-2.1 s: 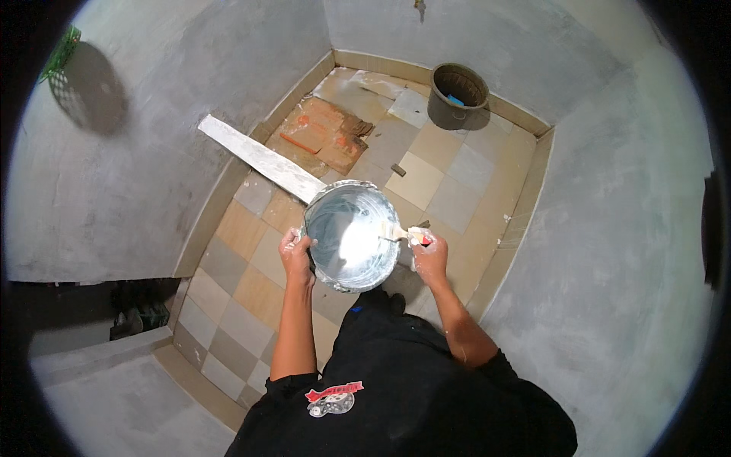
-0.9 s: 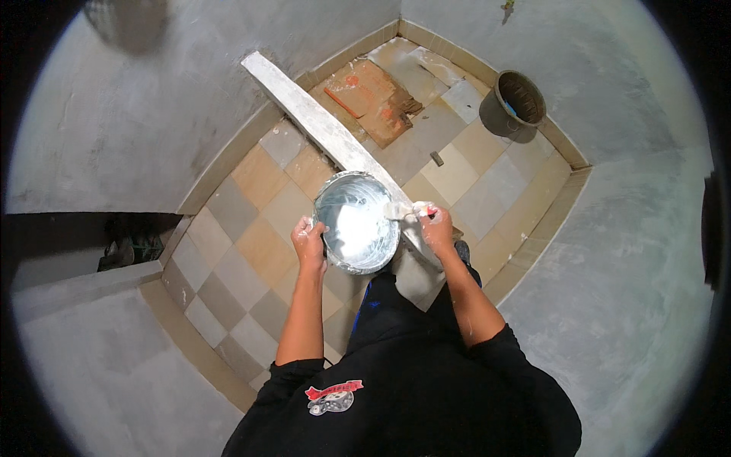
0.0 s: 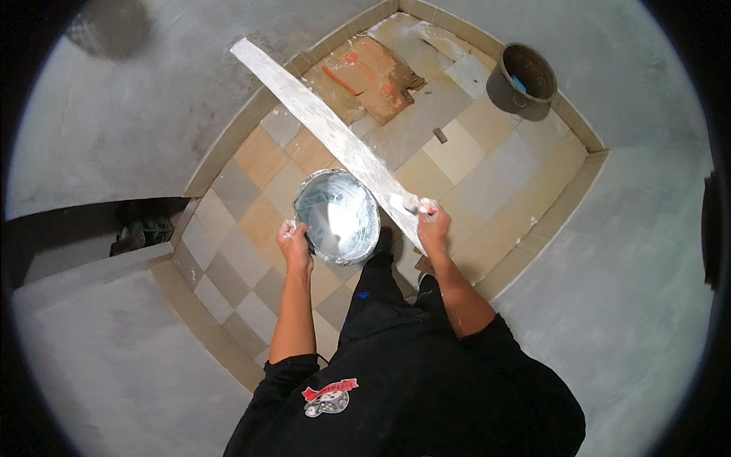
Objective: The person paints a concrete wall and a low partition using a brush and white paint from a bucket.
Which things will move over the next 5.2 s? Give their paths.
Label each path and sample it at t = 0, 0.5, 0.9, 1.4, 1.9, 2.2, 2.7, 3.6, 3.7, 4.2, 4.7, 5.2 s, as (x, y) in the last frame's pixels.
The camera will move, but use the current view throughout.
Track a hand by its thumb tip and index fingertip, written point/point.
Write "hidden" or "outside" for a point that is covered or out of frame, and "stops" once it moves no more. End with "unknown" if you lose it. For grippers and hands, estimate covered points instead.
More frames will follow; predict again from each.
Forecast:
paintbrush with red-tipped handle: (411, 205) (436, 206) (427, 202) (402, 147) (419, 178) (435, 212) (410, 179) (421, 197) (430, 209) (392, 155) (414, 178) (420, 210)
left hand: (305, 225)/(301, 226) (309, 233)/(302, 231) (311, 236)/(300, 237) (310, 237)/(302, 235) (308, 236)/(301, 236) (306, 239)/(298, 237) (305, 240)/(295, 240) (307, 235)/(299, 231) (307, 237)/(299, 234) (306, 236)/(299, 231) (313, 230)/(308, 221) (314, 226)/(310, 216)
right hand: (420, 209)/(424, 207) (441, 214)/(443, 204) (436, 201)/(433, 199) (406, 152)/(401, 146) (429, 179)/(423, 177) (446, 216)/(437, 215) (417, 185)/(408, 176) (433, 200)/(426, 198) (440, 208)/(434, 208) (396, 159)/(394, 154) (423, 181)/(415, 178) (432, 212)/(429, 210)

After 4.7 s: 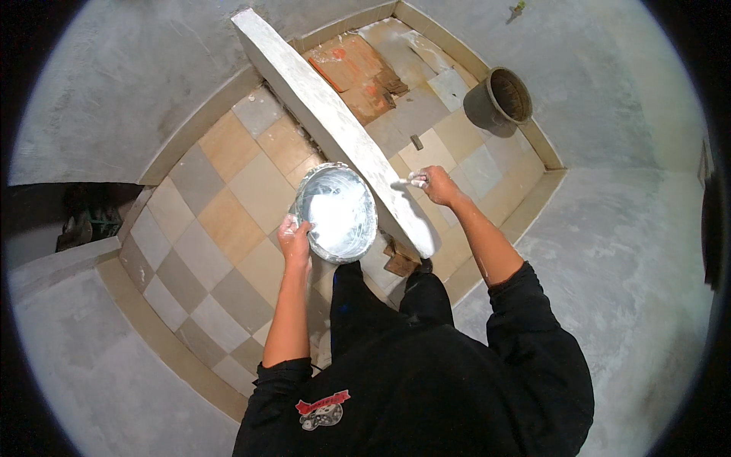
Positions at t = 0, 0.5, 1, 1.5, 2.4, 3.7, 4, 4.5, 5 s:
grey bucket of white paint: (336, 213) (334, 212) (336, 210) (339, 209) (361, 230) (355, 237) (355, 225) (327, 207) (327, 203)
paintbrush with red-tipped handle: (413, 181) (415, 212) (414, 239) (390, 191) (421, 197) (380, 208) (408, 186) (379, 165) (379, 164)
left hand: (309, 225)/(304, 216) (310, 221)/(306, 211) (308, 217)/(304, 208) (310, 222)/(303, 215) (321, 243)/(311, 249) (315, 250)/(306, 255) (318, 237)/(309, 242) (294, 224)/(290, 223) (297, 223)/(293, 224)
right hand: (423, 184)/(414, 180) (427, 215)/(424, 213) (425, 240)/(420, 238) (397, 195)/(394, 191) (442, 193)/(435, 187) (393, 215)/(390, 201) (426, 187)/(425, 181) (388, 170)/(386, 162) (387, 166)/(384, 164)

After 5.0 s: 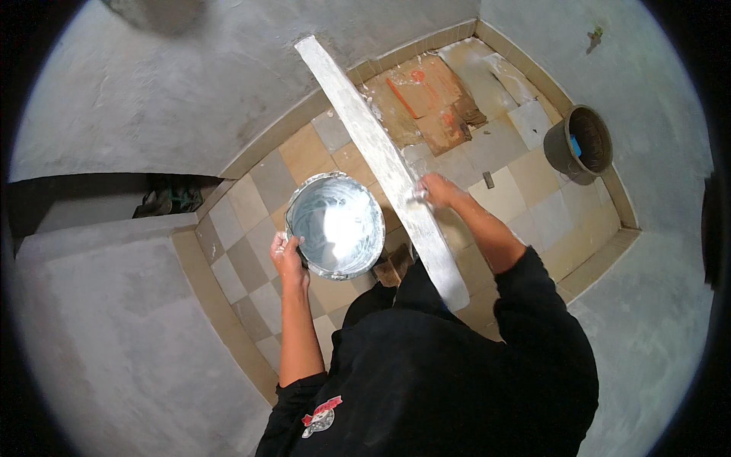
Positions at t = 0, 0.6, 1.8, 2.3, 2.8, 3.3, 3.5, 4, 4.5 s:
grey bucket of white paint: (335, 225) (336, 221) (334, 216) (333, 213) (331, 218) (332, 243) (334, 244) (335, 240) (333, 214)
paintbrush with red-tipped handle: (417, 194) (427, 222) (404, 161) (416, 207) (387, 152) (355, 216) (350, 214) (367, 217) (391, 103)
left hand: (299, 238)/(293, 237) (304, 229)/(296, 225) (300, 223)/(292, 221) (295, 224)/(288, 224) (288, 230)/(282, 235) (294, 256)/(288, 260) (294, 250)/(288, 253) (291, 247)/(287, 251) (288, 233)/(285, 237)
right hand: (426, 198)/(423, 195) (436, 222)/(433, 218) (405, 169)/(404, 165) (421, 212)/(422, 212) (400, 164)/(397, 153) (372, 216)/(364, 207) (368, 215)/(362, 207) (384, 221)/(382, 210) (415, 107)/(410, 100)

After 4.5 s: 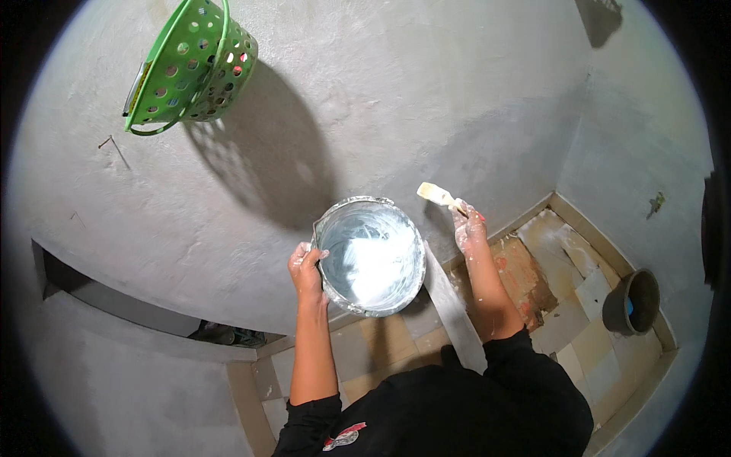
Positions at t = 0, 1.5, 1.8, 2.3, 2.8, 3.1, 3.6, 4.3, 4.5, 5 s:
paintbrush with red-tipped handle: (444, 200) (423, 213) (408, 190) (413, 199) (419, 214) (405, 197) (410, 196) (424, 204) (426, 227) (421, 203)
left hand: (322, 254)/(318, 253) (321, 261)/(317, 259) (320, 261)/(315, 259) (317, 266)/(313, 264) stops
right hand: (463, 203)/(460, 201) (437, 215)/(436, 213) (423, 203)/(421, 195) (431, 208)/(428, 202) (432, 219)/(431, 216) (422, 207)/(418, 200) (433, 222)/(425, 208) (438, 227)/(434, 222) (435, 235)/(429, 231) (435, 226)/(426, 217)

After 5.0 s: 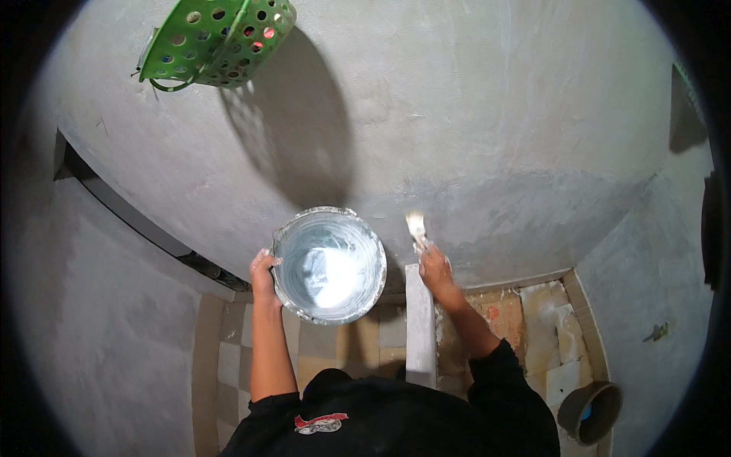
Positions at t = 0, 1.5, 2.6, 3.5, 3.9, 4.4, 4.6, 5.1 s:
grey bucket of white paint: (329, 265) (326, 265) (302, 269) (299, 265) (317, 277) (336, 292) (336, 295) (344, 298)
paintbrush with red-tipped handle: (418, 232) (413, 231) (340, 290) (339, 307) (384, 373) outside (392, 430) outside
left hand: (276, 261)/(276, 254) (283, 253)/(281, 246) (289, 247)/(286, 239) (299, 247)/(296, 240) (321, 256)/(319, 249) (331, 269)/(330, 261) (330, 269)/(329, 260) (339, 271)/(340, 266)
right hand: (423, 261)/(418, 248) (425, 245)/(420, 235) (345, 296)/(353, 297) (337, 312)/(349, 318) (382, 391)/(385, 392) outside (382, 421)/(389, 426) outside

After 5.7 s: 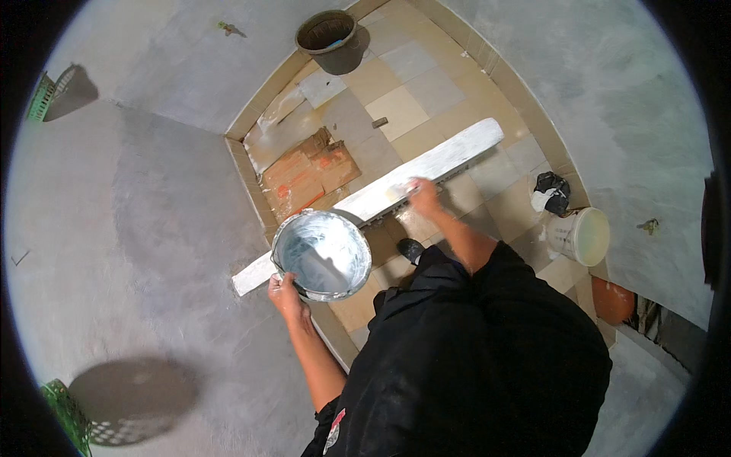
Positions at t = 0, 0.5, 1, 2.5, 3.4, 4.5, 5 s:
grey bucket of white paint: (321, 255) (318, 261) (318, 258) (319, 262) (314, 265) (314, 263) (299, 270)
paintbrush with red-tipped handle: (403, 190) (436, 153) (427, 170) (414, 165) (415, 144) (423, 135) (344, 204)
left hand: (291, 280)/(286, 281) (290, 285)/(284, 278) (289, 282)/(285, 282) (300, 290)/(294, 291) (298, 302)/(293, 302) (298, 292)/(292, 292) (279, 300)/(273, 305)
right hand: (406, 192)/(409, 187) (432, 168)/(432, 165) (437, 169)/(440, 161) (413, 172)/(414, 167) (417, 147)/(418, 141) (422, 135)/(424, 131) (348, 195)/(347, 192)

